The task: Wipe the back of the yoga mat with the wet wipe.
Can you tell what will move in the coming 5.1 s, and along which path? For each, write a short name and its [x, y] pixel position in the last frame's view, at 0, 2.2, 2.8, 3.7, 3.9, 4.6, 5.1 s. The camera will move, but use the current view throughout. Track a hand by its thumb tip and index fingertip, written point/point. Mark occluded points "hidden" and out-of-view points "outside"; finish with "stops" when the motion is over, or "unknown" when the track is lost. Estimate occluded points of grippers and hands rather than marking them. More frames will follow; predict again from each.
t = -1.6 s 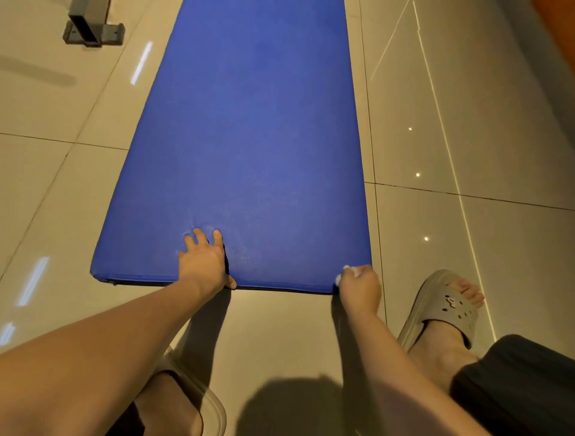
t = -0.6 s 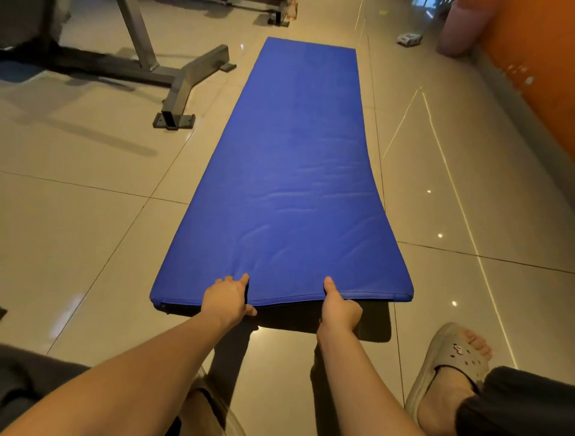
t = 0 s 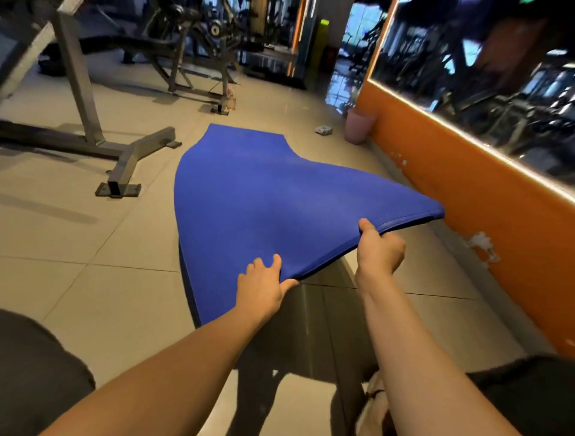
blue yoga mat: [265, 193] [375, 253] stops
white wet wipe: hidden [422, 356] [410, 370] [402, 377] [403, 384] [395, 382] [337, 379]
left hand: [296, 277]/[274, 253] [354, 361]/[348, 344] [327, 357]/[320, 330] stops
right hand: [365, 221]/[364, 231] [429, 346]/[427, 349] [413, 370]/[413, 376] [404, 374]/[404, 373] [401, 382]/[403, 388] [396, 383]/[389, 372] [344, 392]/[341, 383]

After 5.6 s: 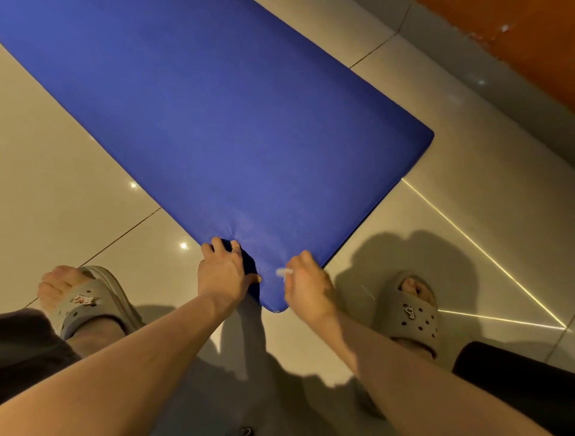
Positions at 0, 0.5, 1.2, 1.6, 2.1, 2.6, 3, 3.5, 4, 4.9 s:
white wet wipe: [284, 272] [317, 247] [282, 272] [282, 266] [284, 297] [224, 258] [261, 303] [271, 282] [234, 241] [289, 270]
left hand: [261, 273]/[235, 247] [257, 273]/[233, 242] [281, 282]/[270, 283] [284, 269]/[268, 259] [280, 300]/[280, 303] [222, 256]/[225, 262] [254, 300]/[260, 304] [263, 284]/[267, 282] [230, 250]/[226, 248] [288, 286]/[286, 276]
right hand: [287, 273]/[287, 271] [323, 249]/[321, 246] [291, 252]/[279, 254] [292, 253]/[285, 254] [305, 252]/[296, 221] [307, 254]/[289, 218] [307, 254]/[290, 219] [308, 255]/[291, 220] [307, 256]/[293, 220] [307, 236]/[298, 210]

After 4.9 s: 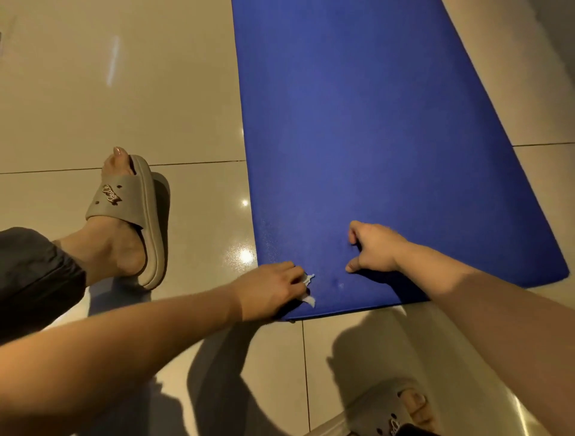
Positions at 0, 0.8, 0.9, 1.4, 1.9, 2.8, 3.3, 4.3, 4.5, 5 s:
white wet wipe: [307, 289] [307, 222] [287, 188] [329, 255] [345, 289] [338, 219] [367, 291] [339, 182] [387, 264] [367, 197]
left hand: [296, 302]/[302, 292] [309, 227]/[299, 223] [282, 190]/[275, 194] [328, 261]/[322, 252] [329, 310]/[336, 297] [329, 217]/[322, 219] [349, 297]/[356, 291] [324, 189]/[326, 195] [370, 271]/[378, 267] [354, 206]/[362, 207]
right hand: [346, 272]/[356, 243] [379, 273]/[394, 227] [380, 273]/[394, 227] [379, 272]/[394, 227] [380, 272]/[393, 226] [380, 271]/[395, 228] [381, 266]/[397, 230] [404, 280]/[424, 242] stops

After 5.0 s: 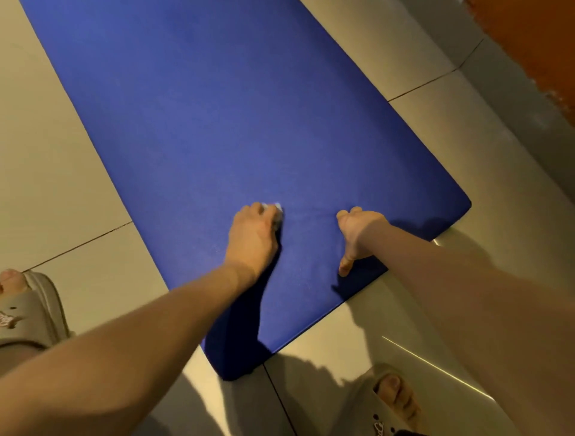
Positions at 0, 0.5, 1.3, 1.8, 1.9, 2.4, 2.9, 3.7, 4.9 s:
white wet wipe: [275, 210] [275, 219] [311, 286] [236, 176] [245, 180] [246, 158] [279, 220] [232, 177] [253, 242]
left hand: [266, 226]/[274, 222] [266, 226]/[268, 225] [303, 297]/[306, 290] [234, 176]/[232, 181] [240, 180]/[236, 187] [236, 160]/[241, 158] [272, 221]/[272, 220] [224, 182]/[222, 179] [240, 254]/[249, 248]
right hand: [338, 276]/[346, 227] [339, 275]/[346, 226] [340, 276]/[346, 228] [340, 277]/[345, 226] [340, 275]/[346, 225] [340, 276]/[347, 227] [339, 265]/[349, 227] [267, 284]/[331, 225] [264, 285]/[331, 223]

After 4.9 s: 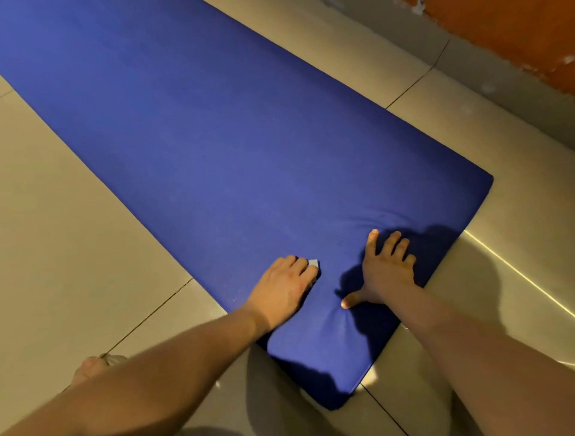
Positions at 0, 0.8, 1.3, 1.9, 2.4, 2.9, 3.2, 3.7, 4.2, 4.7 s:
white wet wipe: [314, 266] [284, 264] [298, 275] [253, 254] [209, 228] [287, 299] [192, 231] [256, 296] [237, 284] [212, 262]
left hand: [305, 281]/[311, 273] [275, 276]/[280, 268] [290, 290]/[291, 287] [241, 277]/[250, 269] [198, 245]/[203, 238] [266, 323]/[280, 308] [185, 251]/[187, 248] [241, 307]/[246, 305] [224, 297]/[231, 299] [199, 273]/[203, 273]
right hand: [337, 304]/[378, 229] [337, 304]/[378, 228] [337, 305]/[377, 228] [337, 305]/[377, 228] [337, 305]/[376, 229] [296, 356]/[326, 280] [298, 359]/[329, 278] [300, 363]/[327, 278] [272, 338]/[300, 296] [262, 332]/[284, 287]

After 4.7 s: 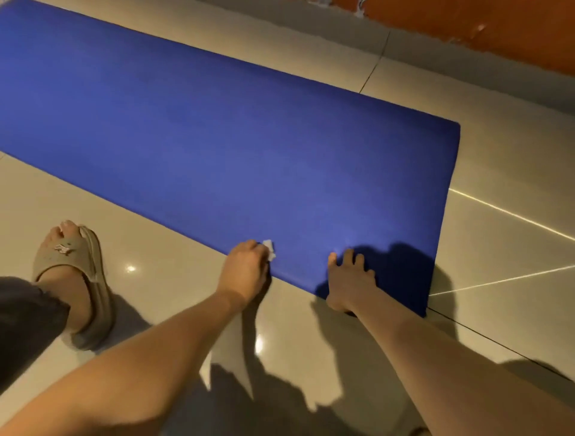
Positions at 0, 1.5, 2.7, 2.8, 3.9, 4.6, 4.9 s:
white wet wipe: [269, 249] [264, 250] [187, 198] [221, 207] [196, 174] [206, 169] [278, 194]
left hand: [260, 261]/[264, 261] [251, 263]/[258, 263] [185, 208]/[188, 212] [215, 223]/[219, 224] [196, 180]/[197, 184] [201, 173]/[203, 173] [266, 202]/[272, 202]
right hand: [333, 292]/[336, 251] [288, 229]/[300, 210] [281, 220]/[295, 165] stops

